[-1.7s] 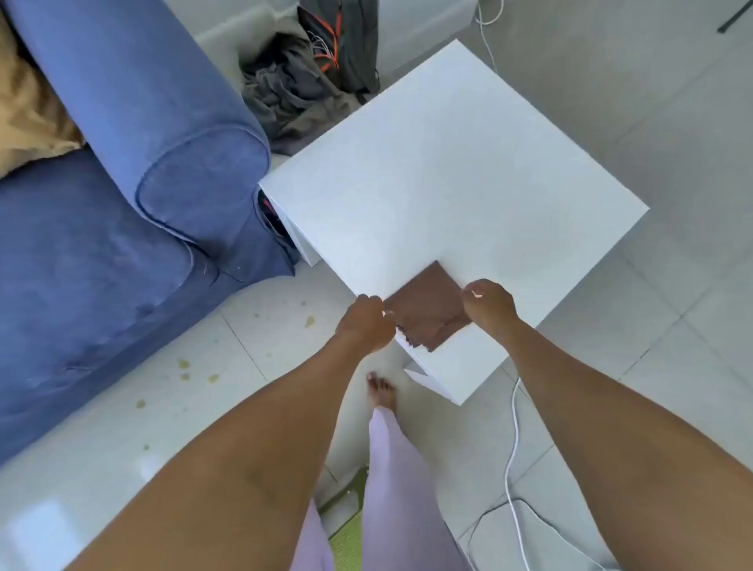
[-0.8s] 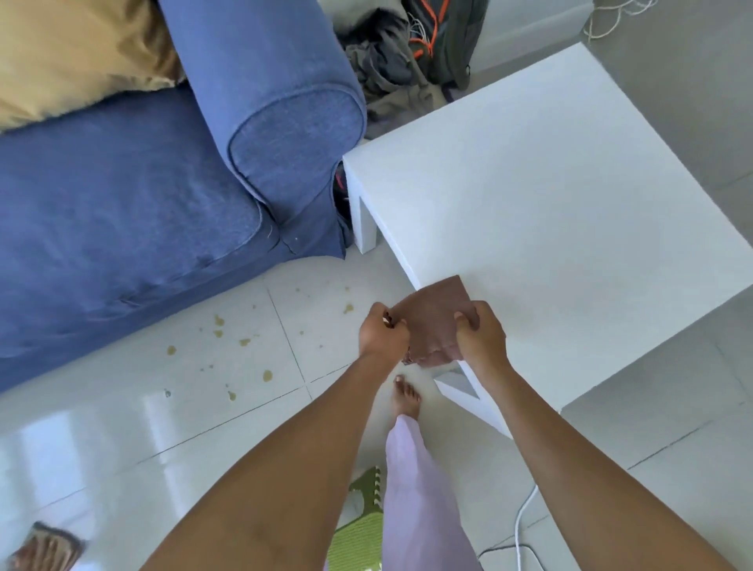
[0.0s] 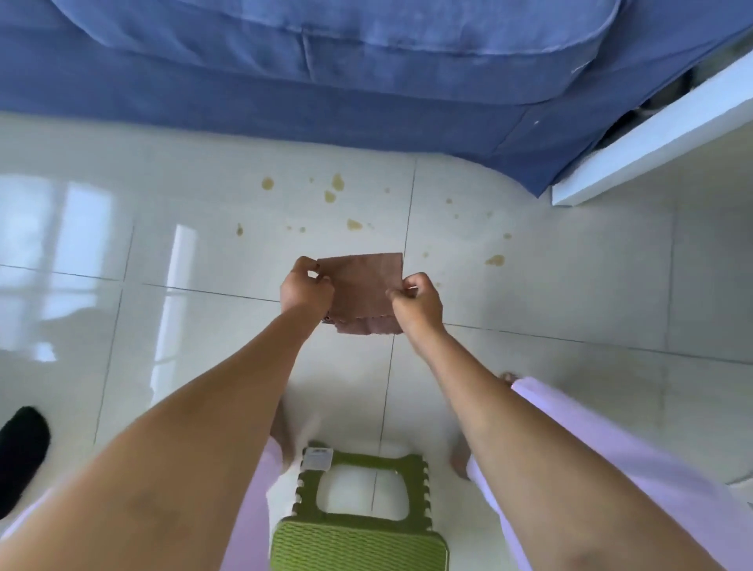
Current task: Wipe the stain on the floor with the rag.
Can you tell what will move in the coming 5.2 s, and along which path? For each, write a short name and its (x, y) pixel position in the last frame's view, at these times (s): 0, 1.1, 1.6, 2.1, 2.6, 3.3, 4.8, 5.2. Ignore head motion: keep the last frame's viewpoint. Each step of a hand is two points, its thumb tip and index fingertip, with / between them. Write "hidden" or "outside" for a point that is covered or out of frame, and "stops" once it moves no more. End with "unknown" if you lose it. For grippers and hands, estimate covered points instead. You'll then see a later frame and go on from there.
brown rag: (362, 292) (357, 202) (347, 263) (261, 211) (312, 173) (309, 179) (395, 300) (484, 319)
left hand: (319, 277)/(323, 266) (257, 269)/(234, 253) (253, 269)/(234, 253) (253, 269)/(233, 254) (254, 269)/(233, 253) (250, 271)/(227, 255) (229, 284)/(209, 272) (325, 274)/(305, 253)
right hand: (393, 286)/(399, 288) (342, 213)/(349, 188) (341, 283)/(331, 263) (245, 228)/(239, 208) (289, 185)/(294, 161) (284, 192)/(288, 167) (376, 314)/(380, 291) (463, 310)/(487, 301)

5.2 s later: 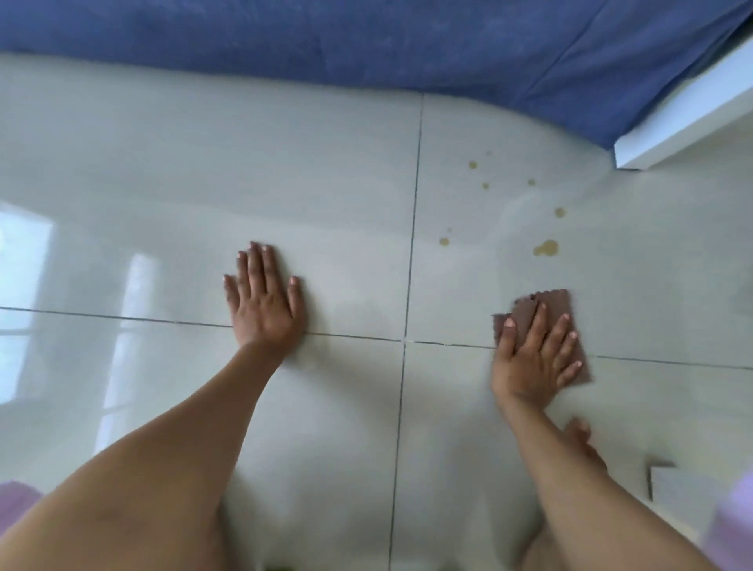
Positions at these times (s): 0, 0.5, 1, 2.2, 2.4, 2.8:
brown rag: (541, 338) (524, 295) (485, 161) (275, 125) (383, 103) (544, 188)
left hand: (289, 277)/(257, 246) (359, 267)/(337, 231) (357, 268)/(335, 231) (356, 280)/(336, 243) (355, 273)/(336, 239) (353, 272)/(333, 238)
right hand: (509, 324)/(539, 310) (488, 303)/(505, 274) (454, 160)/(460, 137) (250, 141)/(240, 110) (360, 102)/(368, 79) (519, 173)/(550, 165)

